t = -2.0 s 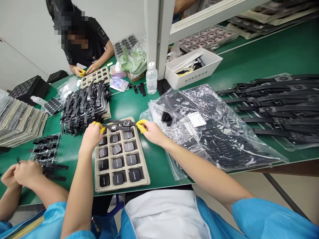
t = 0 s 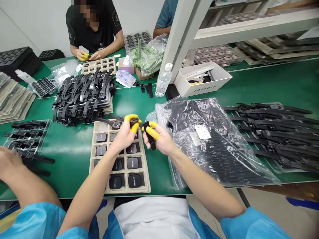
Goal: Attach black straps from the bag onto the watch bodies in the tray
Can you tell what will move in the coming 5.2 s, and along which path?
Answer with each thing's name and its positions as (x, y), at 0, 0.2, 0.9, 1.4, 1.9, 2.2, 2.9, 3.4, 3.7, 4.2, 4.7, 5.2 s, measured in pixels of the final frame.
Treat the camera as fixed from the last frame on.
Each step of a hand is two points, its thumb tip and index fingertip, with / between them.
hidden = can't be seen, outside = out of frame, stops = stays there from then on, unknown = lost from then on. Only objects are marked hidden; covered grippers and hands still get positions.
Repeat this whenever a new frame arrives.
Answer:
black square watch body: (134, 122) (141, 126) (143, 127) (144, 127) (142, 127) (125, 120) (144, 130) (145, 128) (144, 131) (141, 127) (128, 129) (100, 127)
black watch strap: (150, 136) (151, 138) (151, 136) (153, 136) (152, 136) (141, 130) (145, 144) (144, 144) (143, 145) (142, 146) hidden hidden
black watch strap: hidden hidden hidden hidden hidden hidden (153, 139) (152, 132) (151, 130) (148, 128) (140, 131) hidden
left hand: (137, 124)/(136, 118) (137, 132)/(146, 122) (138, 131)/(147, 122) (141, 133)/(148, 121) (143, 132)/(145, 122) (130, 119)/(127, 117) (140, 133)/(151, 124) (144, 131)/(151, 122) (145, 135)/(149, 127) (138, 131)/(145, 118) (115, 129)/(121, 128) (93, 125)/(95, 124)
right hand: (148, 127)/(146, 129) (145, 132)/(144, 135) (146, 129)/(148, 133) (148, 128)/(151, 132) (148, 127)/(149, 131) (144, 130)/(144, 139) (144, 134)/(147, 137) (148, 128)/(151, 132) (146, 130)/(151, 134) (145, 130)/(147, 131) (144, 133)/(148, 140) (142, 137)/(140, 138)

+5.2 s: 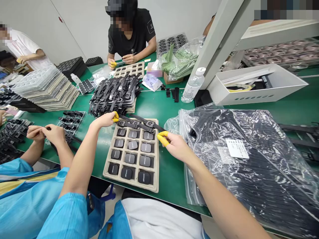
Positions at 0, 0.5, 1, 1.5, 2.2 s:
clear plastic strap bag: (193, 135) (193, 135) (193, 135) (208, 144) (219, 147)
left hand: (116, 120)/(118, 119) (130, 127)/(129, 125) (147, 136)/(147, 135) (148, 136)/(148, 134) (161, 138)/(163, 133)
right hand: (158, 139)/(157, 139) (162, 133)/(160, 132) (170, 132)/(173, 124) (214, 146)/(220, 136) outside

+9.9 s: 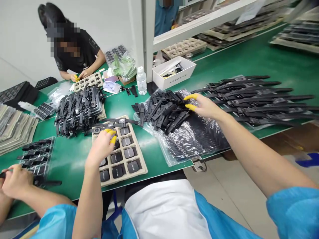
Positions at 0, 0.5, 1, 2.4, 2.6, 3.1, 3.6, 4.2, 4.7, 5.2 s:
black square watch body: (125, 131) (128, 127) (131, 124) (132, 126) (131, 125) (103, 121) (132, 126) (133, 124) (132, 126) (120, 124)
black watch strap: hidden (153, 126) (139, 129) (143, 132) (142, 131) (118, 124) hidden hidden hidden (109, 121)
left hand: (113, 137)/(115, 134) (125, 132)/(124, 132) (131, 129)/(132, 121) (132, 132)/(134, 125) (131, 129)/(134, 122) (101, 116)/(101, 119) (130, 130)/(136, 120) (131, 129)/(135, 119) (132, 131)/(136, 121) (109, 130)/(113, 128)
right hand: (186, 105)/(184, 100) (143, 109)/(146, 110) (133, 123)/(136, 126) (132, 127)/(138, 128) (132, 125)/(136, 127) (131, 130)/(136, 132) (132, 129)/(135, 131) (133, 126)/(137, 127) (132, 127)/(136, 128) (135, 129)/(136, 132)

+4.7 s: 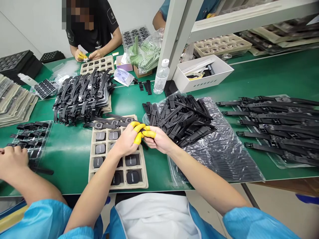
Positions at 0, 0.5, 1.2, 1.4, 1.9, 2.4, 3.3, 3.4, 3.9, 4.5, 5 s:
black square watch body: (141, 131) (126, 125) (130, 132) stops
black square watch body: (114, 135) (114, 135) (114, 135) (114, 135) (114, 135) (122, 119) (141, 130) (142, 131) (141, 130) (141, 131) (135, 128)
black watch strap: hidden (115, 118) (142, 134) (142, 134) (142, 134) (142, 134) hidden hidden hidden hidden hidden
left hand: (139, 135)/(146, 125) (112, 128)/(118, 126) (110, 135)/(111, 135) (113, 139)/(112, 137) (113, 135)/(114, 134) (125, 120)/(122, 118) (136, 133)/(145, 124) (135, 135)/(146, 125) (136, 134)/(146, 125) (140, 138)/(144, 128) (138, 129)/(136, 125)
right hand: (141, 132)/(144, 134) (143, 133)/(143, 136) (158, 120)/(153, 116) (173, 125)/(165, 121) (169, 120)/(164, 116) (145, 138)/(147, 135) (143, 134)/(144, 137) (142, 135)/(144, 139) (143, 133)/(144, 136) (143, 130)/(147, 135) (143, 129)/(145, 137)

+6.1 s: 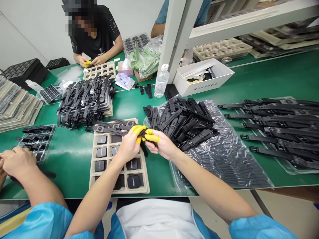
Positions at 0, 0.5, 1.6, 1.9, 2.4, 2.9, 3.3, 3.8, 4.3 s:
black square watch body: (142, 133) (143, 135) (120, 136) (116, 138) stops
black square watch body: (102, 139) (102, 139) hidden hidden hidden hidden (101, 140) (139, 127) (145, 136)
black watch strap: (144, 148) hidden (135, 137) hidden hidden hidden hidden hidden hidden
black watch strap: hidden hidden hidden hidden hidden (151, 133) (151, 133) (148, 139) (153, 149)
left hand: (137, 137)/(146, 128) (140, 140)/(146, 128) (107, 138)/(113, 138) (109, 138)/(112, 139) (103, 135)/(102, 134) (101, 143)/(101, 142) (101, 142)/(101, 141) (139, 133)/(140, 124) (140, 142)/(151, 130)
right hand: (144, 135)/(147, 138) (143, 136)/(148, 138) (153, 130)/(147, 126) (164, 132)/(158, 127) (164, 127)/(156, 124) (148, 133)/(145, 128) (148, 132)/(147, 133) (148, 134)/(152, 141) (144, 140)/(149, 146)

